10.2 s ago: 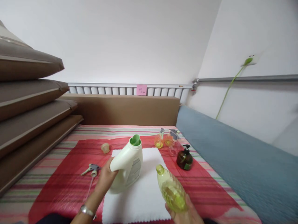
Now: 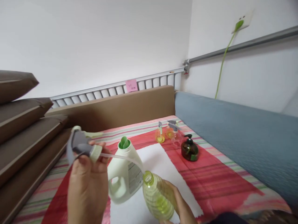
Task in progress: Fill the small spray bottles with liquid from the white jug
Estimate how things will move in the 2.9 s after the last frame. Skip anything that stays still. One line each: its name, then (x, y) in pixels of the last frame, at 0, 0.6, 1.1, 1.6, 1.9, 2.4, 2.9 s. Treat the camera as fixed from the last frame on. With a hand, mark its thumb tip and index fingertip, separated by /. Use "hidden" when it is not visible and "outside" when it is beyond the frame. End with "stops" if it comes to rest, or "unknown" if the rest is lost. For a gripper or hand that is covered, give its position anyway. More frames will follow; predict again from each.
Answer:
ribbed yellow spray bottle: (158, 197) (135, 206) (134, 215) (132, 223) outside outside outside
grey trigger spray head with tube: (82, 146) (92, 173) (77, 182) (90, 190) (85, 195) (80, 194) (89, 188)
left hand: (78, 153)/(85, 145) (90, 182)/(100, 173) (77, 195)/(89, 185) (95, 197)/(96, 187) (92, 199)/(93, 193) (83, 198)/(91, 196) (89, 199)/(98, 191)
right hand: (164, 219)/(160, 181) outside/(147, 183) unknown

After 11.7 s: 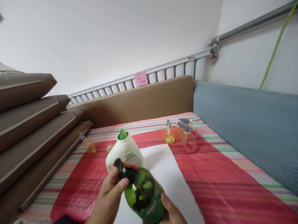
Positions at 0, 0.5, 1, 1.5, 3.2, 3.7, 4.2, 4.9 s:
white detergent jug: (124, 151) (124, 151) (124, 151) (124, 151) (125, 163) (123, 182) (126, 177) (126, 177)
dark green labelled bottle: (144, 195) (146, 189) (144, 192) (145, 190) (175, 199) (172, 176) (169, 149) (163, 143)
black pump head with tube: (122, 168) (127, 158) (122, 164) (121, 165) (99, 172) stops
left hand: (127, 177)/(130, 165) (132, 167)/(129, 158) (128, 170)/(128, 158) (129, 170)/(128, 161) (114, 165)/(114, 156) (110, 181)/(112, 168) (114, 175)/(119, 163) (115, 173)/(120, 161)
right hand: (160, 195)/(144, 181) (161, 197)/(151, 173) (160, 200)/(149, 174) (161, 197)/(150, 174) (173, 184)/(161, 172) unknown

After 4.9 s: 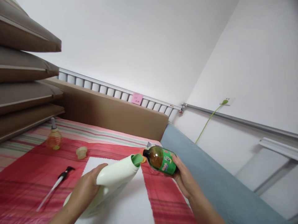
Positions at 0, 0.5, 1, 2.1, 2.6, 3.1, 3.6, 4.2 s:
white detergent jug: (108, 185) (109, 185) (109, 185) (109, 184) (108, 183) (108, 183) (107, 183) (101, 183)
dark green labelled bottle: (162, 160) (160, 159) (160, 159) (159, 154) (157, 151) (147, 149) (146, 149) (161, 163)
left hand: (99, 178)/(108, 167) (100, 177)/(108, 167) (100, 177)/(108, 167) (99, 177)/(108, 167) (99, 177)/(108, 167) (99, 177)/(107, 167) (97, 180)/(105, 168) (89, 180)/(93, 169)
right hand: (171, 154)/(165, 151) (169, 152)/(165, 148) (168, 151)/(166, 146) (164, 147)/(165, 139) (158, 146)/(160, 135) (145, 152)/(145, 131) (145, 153)/(144, 131) (170, 160)/(161, 157)

